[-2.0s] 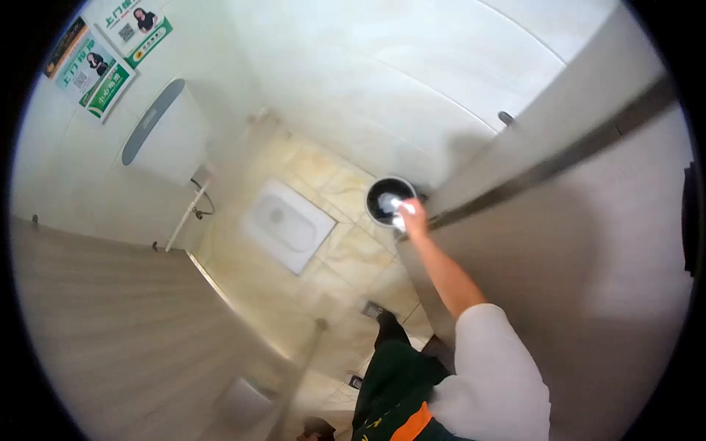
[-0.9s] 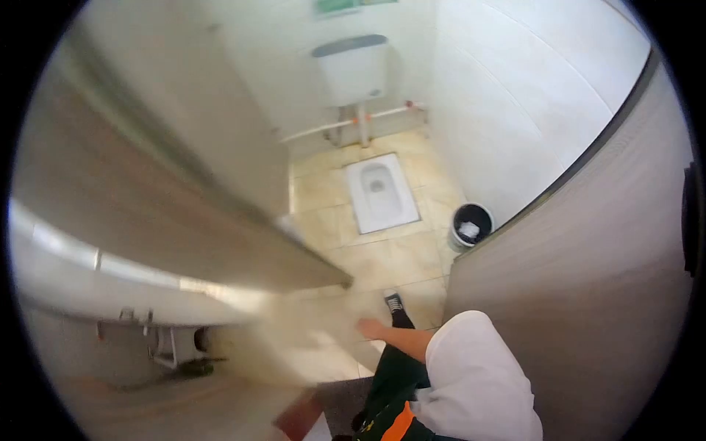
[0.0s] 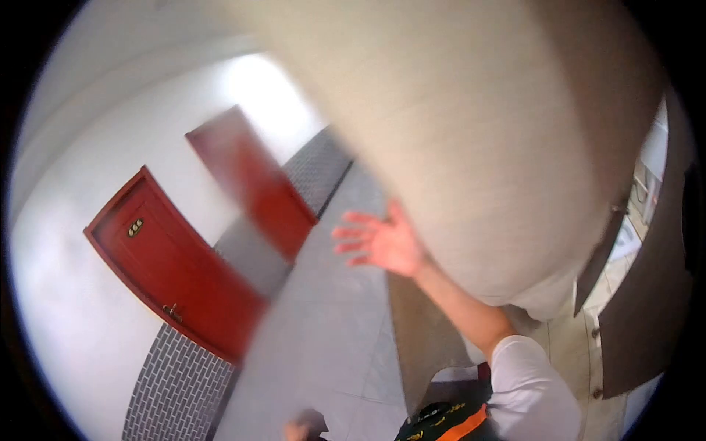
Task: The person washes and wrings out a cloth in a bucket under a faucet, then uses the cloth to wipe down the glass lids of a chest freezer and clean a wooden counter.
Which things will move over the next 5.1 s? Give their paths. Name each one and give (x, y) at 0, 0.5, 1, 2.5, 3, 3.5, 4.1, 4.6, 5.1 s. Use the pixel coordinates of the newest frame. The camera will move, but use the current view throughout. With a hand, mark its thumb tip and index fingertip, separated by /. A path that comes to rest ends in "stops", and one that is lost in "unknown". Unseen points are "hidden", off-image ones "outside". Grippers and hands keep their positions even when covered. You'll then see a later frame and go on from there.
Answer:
dark brown cloth: (312, 423) (319, 396) hidden (429, 172) hidden hidden (479, 94) (511, 148) (511, 148)
pale pink plastic bucket: hidden hidden hidden (497, 195) (479, 158) (459, 124) (511, 131) (504, 122) (504, 122)
door curtain with WC print: (474, 143) (507, 289) hidden hidden hidden hidden hidden hidden hidden
left hand: (312, 426)/(307, 424) (305, 382)/(308, 383) (327, 276)/(327, 278) (432, 157)/(431, 157) unknown
right hand: (397, 204)/(349, 219) (391, 225)/(391, 225) (406, 212)/(409, 213) (483, 196)/(484, 199) unknown

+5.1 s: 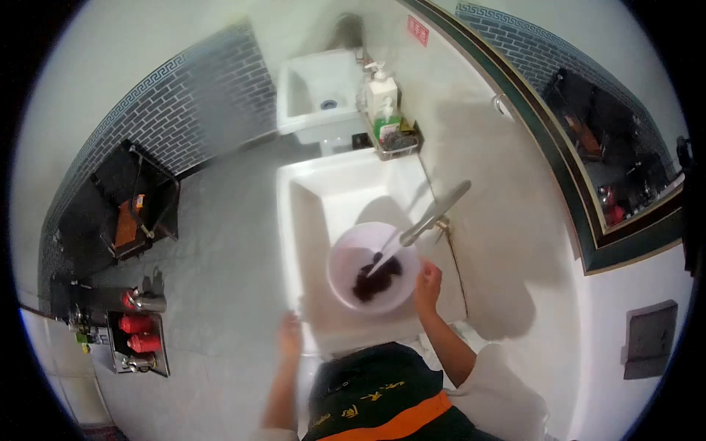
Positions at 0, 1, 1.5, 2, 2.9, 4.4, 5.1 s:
pale pink plastic bucket: (374, 267) (370, 252) (373, 252) (373, 252) (373, 252) (377, 261) (376, 263)
large white detergent pump bottle: (382, 94) (382, 94) (382, 94) (378, 87) (349, 199) (354, 208) (354, 209)
left hand: (295, 322)/(290, 311) (221, 224)/(224, 215) (367, 75)/(376, 64) (387, 67)/(390, 66) (360, 186)/(364, 185) (375, 197)/(384, 194) (377, 197)/(383, 194)
right hand: (419, 272)/(425, 264) (372, 290)/(373, 290) (345, 301)/(350, 313) (323, 288)/(328, 301) (345, 284)/(351, 294) (342, 280)/(354, 300) (341, 277)/(352, 299)

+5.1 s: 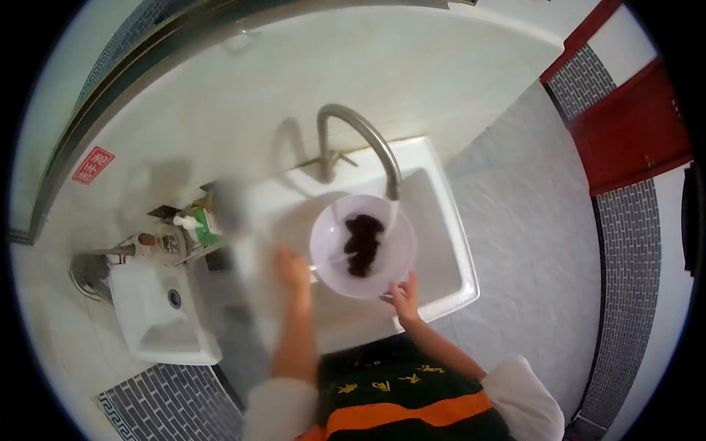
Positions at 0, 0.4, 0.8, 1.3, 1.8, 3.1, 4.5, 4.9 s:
large white detergent pump bottle: (301, 275) (298, 278) (260, 300) (136, 256) (166, 227) stops
left hand: (290, 249)/(283, 242) (303, 280)/(299, 266) (220, 311)/(213, 299) (112, 268)/(112, 262) (137, 233)/(140, 226) (374, 226)/(383, 227) (118, 414)/(107, 353) (140, 421)/(124, 378)
right hand: (389, 284)/(408, 269) (407, 227)/(399, 226) (383, 211)/(377, 218) (400, 220)/(395, 227) (405, 225)/(398, 233) (376, 229)/(376, 229) (362, 279)/(358, 269) (360, 290)/(358, 279)

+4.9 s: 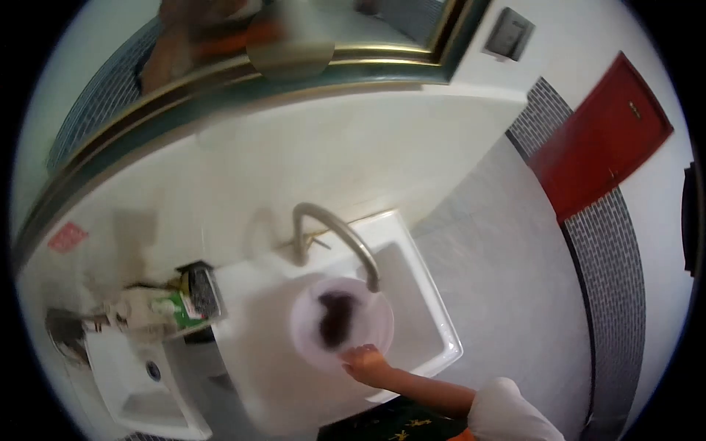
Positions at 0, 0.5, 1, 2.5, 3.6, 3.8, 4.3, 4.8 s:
pale pink plastic bucket: (342, 323) (342, 323) (342, 323) (348, 328) (347, 330) (347, 330) (346, 328) (329, 344)

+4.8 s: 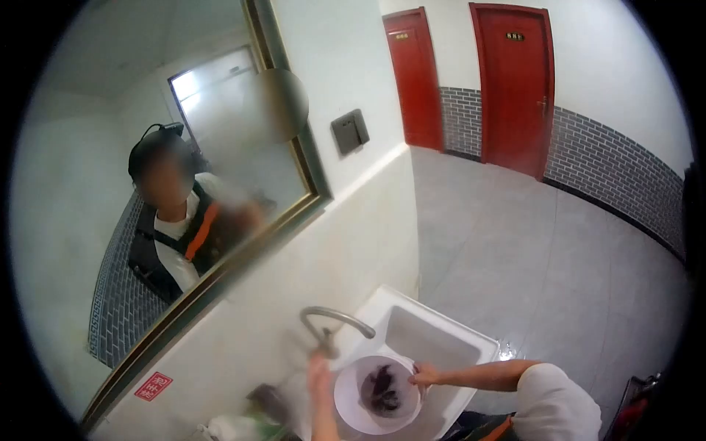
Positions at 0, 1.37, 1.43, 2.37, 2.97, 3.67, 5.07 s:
dark brown cloth: (383, 389) (507, 188) (504, 183) (374, 133) (337, 123) (299, 119) (258, 122)
pale pink plastic bucket: (378, 396) (509, 177) (506, 173) (374, 121) (335, 111) (298, 110) (258, 115)
left hand: (327, 371)/(317, 360) (402, 298)/(391, 298) (404, 264)/(394, 263) unknown
right hand: (410, 382)/(412, 378) (532, 174)/(530, 176) (529, 168)/(527, 170) unknown

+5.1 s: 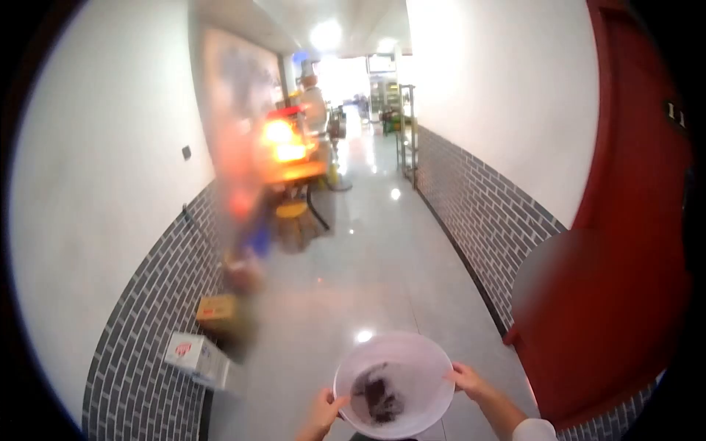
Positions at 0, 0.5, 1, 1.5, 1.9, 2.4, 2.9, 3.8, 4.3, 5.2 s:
dark brown cloth: (377, 395) (364, 228) (357, 170) (364, 146) (363, 134) (368, 126) (378, 123) (410, 129) (410, 135) (409, 129)
pale pink plastic bucket: (394, 385) (375, 223) (364, 167) (368, 144) (366, 134) (369, 126) (378, 122) (409, 129) stops
left hand: (347, 397)/(343, 392) (346, 224)/(344, 232) (348, 166)/(347, 171) (355, 146)/(355, 147) (355, 135)/(355, 136) (359, 129)/(360, 130) (368, 124)/(368, 125) (410, 129)/(411, 131) stops
right hand: (444, 375)/(442, 372) (404, 221)/(404, 224) (382, 167)/(383, 169) (380, 143)/(381, 144) (376, 132)/(377, 134) (377, 122)/(378, 124) (385, 119)/(386, 121) (405, 129)/(407, 130) (410, 134)/(411, 136) (412, 128)/(413, 130)

